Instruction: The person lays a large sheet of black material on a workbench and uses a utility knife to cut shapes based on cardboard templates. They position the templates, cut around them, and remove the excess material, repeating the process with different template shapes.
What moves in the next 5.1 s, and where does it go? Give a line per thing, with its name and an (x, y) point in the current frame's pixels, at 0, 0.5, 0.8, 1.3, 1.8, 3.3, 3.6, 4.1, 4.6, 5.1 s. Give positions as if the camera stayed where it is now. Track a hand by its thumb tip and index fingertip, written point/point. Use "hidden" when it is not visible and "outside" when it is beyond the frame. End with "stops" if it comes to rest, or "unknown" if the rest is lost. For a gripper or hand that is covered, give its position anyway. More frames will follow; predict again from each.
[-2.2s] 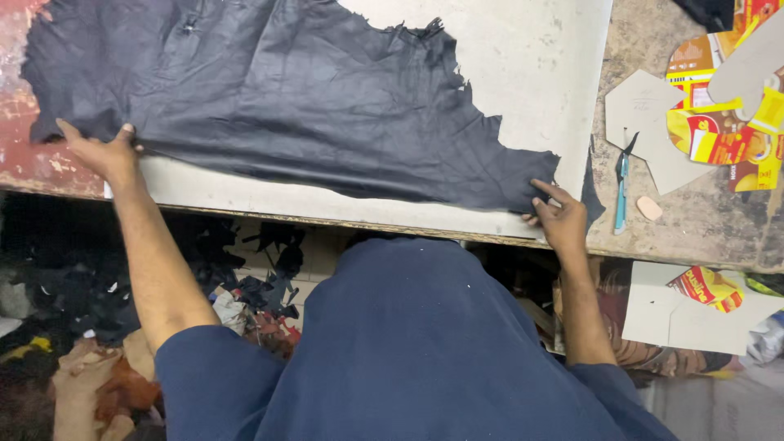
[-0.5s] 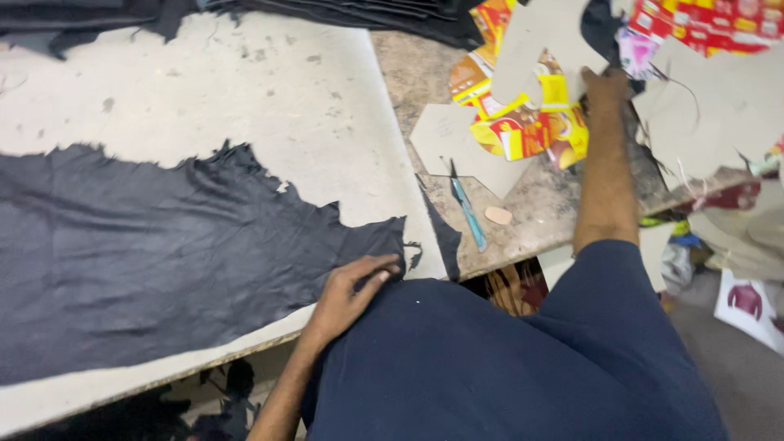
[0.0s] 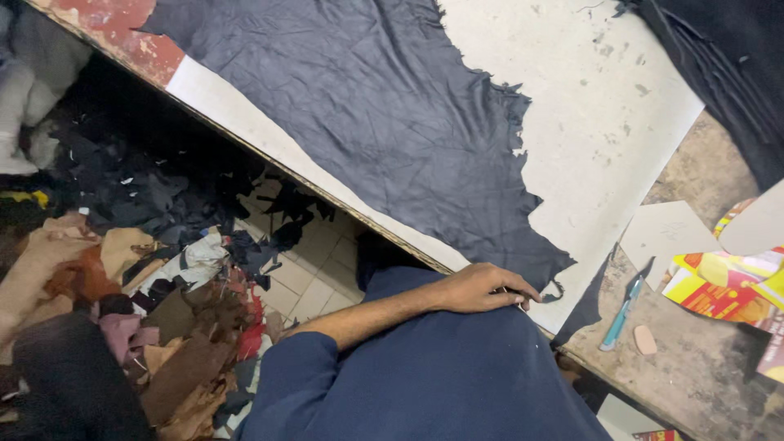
large yellow printed cardboard template: outside (648, 233) (547, 155) (390, 162) (419, 190) (411, 166) (406, 158) (412, 159) (412, 157) (424, 168)
left hand: (519, 301)/(536, 297) (497, 185)/(474, 101) (427, 66)/(436, 33) (324, 81)/(335, 71) (380, 104)/(391, 92) (307, 160)/(308, 133) (300, 151)/(302, 127) (292, 136)/(297, 122) (318, 139)/(330, 118) (412, 178)/(426, 154)

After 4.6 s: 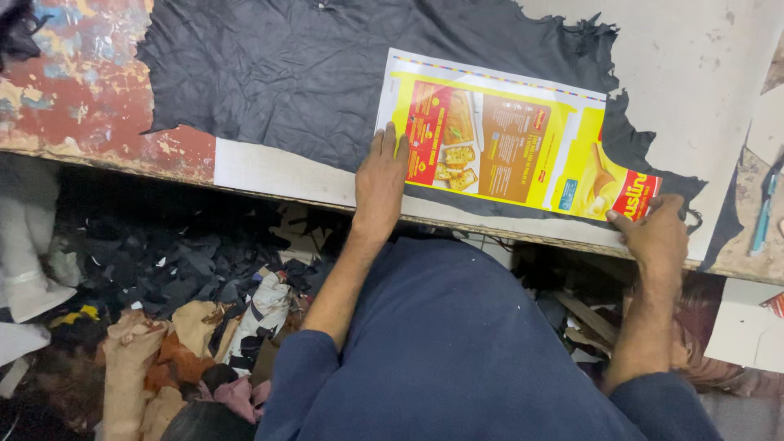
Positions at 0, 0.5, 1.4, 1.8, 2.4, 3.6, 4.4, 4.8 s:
large yellow printed cardboard template: (502, 141) (519, 145) (508, 150) stops
teal utility knife: (766, 211) (766, 211) (760, 186) outside (612, 112) (633, 174) (654, 164) (670, 192)
left hand: (397, 163)/(401, 136) (503, 161)/(513, 131) (608, 210)/(591, 150) (592, 196)/(578, 139) (587, 204)/(587, 113) (590, 189)/(584, 105) (595, 186)/(596, 96) (607, 187)/(641, 171)
right hand: (610, 217)/(655, 207) (609, 216)/(638, 213) (743, 196)/(762, 190) (757, 184)/(775, 172) (604, 118)/(614, 99) (640, 184)/(630, 170) (666, 171)/(652, 160) (659, 196)/(670, 183)

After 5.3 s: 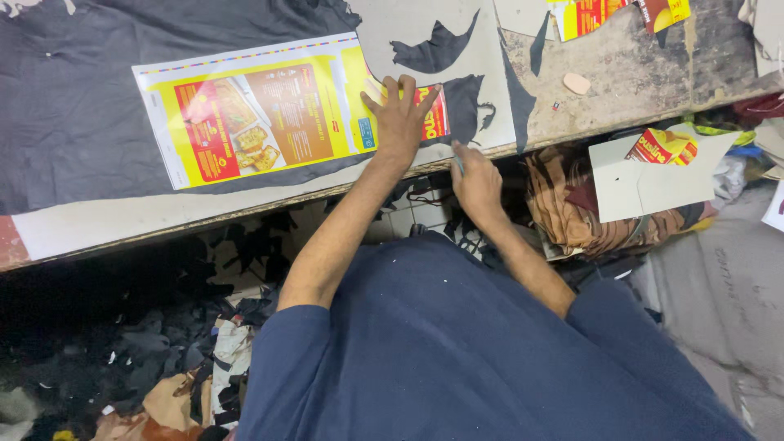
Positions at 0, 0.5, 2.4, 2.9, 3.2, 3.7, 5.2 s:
teal utility knife: (458, 162) (517, 96) (484, 118) (346, 264) (203, 61) (144, 56) (168, 100)
small black leather end scrap: (464, 108) (510, 180) hidden hidden hidden hidden hidden
thin black leather strip: hidden hidden (316, 158) (258, 202) hidden hidden hidden
left hand: (415, 113)/(435, 84) (328, 113)/(334, 97) unknown
right hand: (454, 159)/(455, 140) (517, 117)/(508, 103) (500, 120)/(472, 119) (352, 234)/(331, 236) (217, 62)/(194, 49) (158, 63)/(143, 55) (175, 110)/(171, 88)

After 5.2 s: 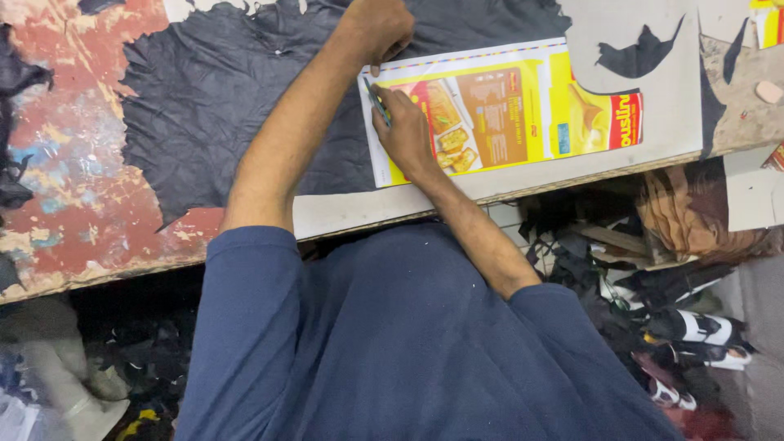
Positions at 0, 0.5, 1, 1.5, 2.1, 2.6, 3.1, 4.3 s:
large black leather sheet: (233, 104) (233, 104) (233, 104) (233, 104) (233, 104) (233, 104) (233, 104) (259, 90)
large yellow printed cardboard template: (490, 113) (490, 113) (490, 113) (490, 113) (474, 120) (490, 196) (337, 200) (121, 132)
teal utility knife: (379, 102) (381, 106) (430, 203) (663, 73) (676, 93) stops
cut black leather panel: hidden hidden hidden hidden hidden (420, 144) (274, 213) (67, 160)
left hand: (379, 65)/(385, 57) (425, 63)/(436, 64) (419, 123)/(424, 83) (404, 125)/(400, 60) (409, 98)/(409, 58) (393, 188)/(397, 160) (270, 303)/(262, 286) (353, 68)/(337, 28)
right hand: (376, 111)/(377, 89) (377, 107)/(377, 89) (432, 215)/(431, 199) (626, 101)/(654, 63) (572, 142)/(584, 85) (616, 104)/(588, 91) (322, 74)/(283, 97) outside

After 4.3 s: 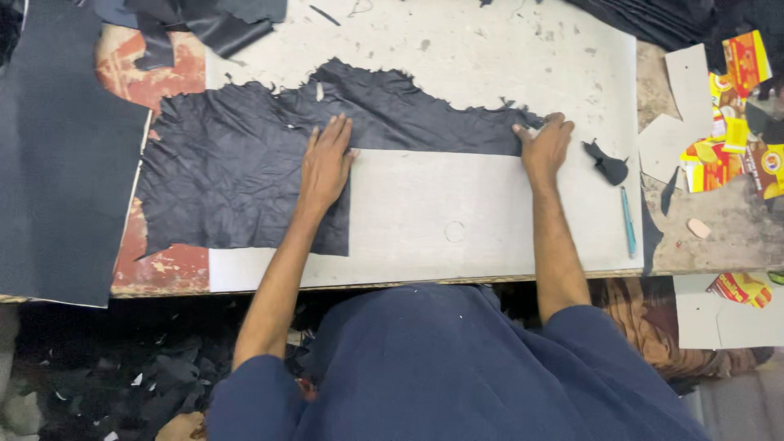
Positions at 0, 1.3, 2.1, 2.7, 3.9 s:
large black leather sheet: (270, 153) (289, 152) (291, 154) (372, 207) (376, 204)
left hand: (355, 152)/(348, 120) (241, 241)/(209, 273) (299, 225)/(262, 217) (391, 276)/(352, 267) (542, 261)/(548, 221)
right hand: (516, 126)/(548, 117) (481, 132)/(501, 107) (511, 125)/(511, 115) (578, 221)/(575, 211) (653, 225)/(660, 202)

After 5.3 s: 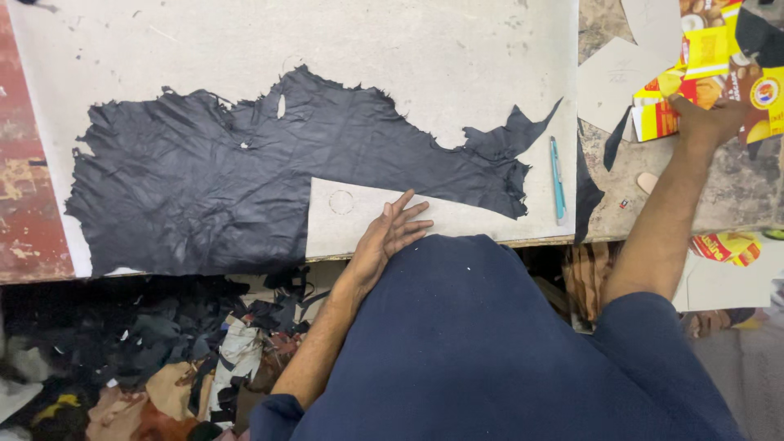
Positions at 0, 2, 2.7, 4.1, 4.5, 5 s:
teal utility knife: (556, 180) (556, 180) (556, 180) (556, 180) (557, 151) (378, 106)
small rounded white cardboard template: (653, 27) hidden (381, 157) (396, 152) (387, 145) (380, 136)
left hand: (387, 204)/(413, 193) (377, 206)/(384, 190) (346, 186)/(341, 159) (418, 170)/(377, 121) (428, 168)/(369, 118) (432, 165)/(358, 116)

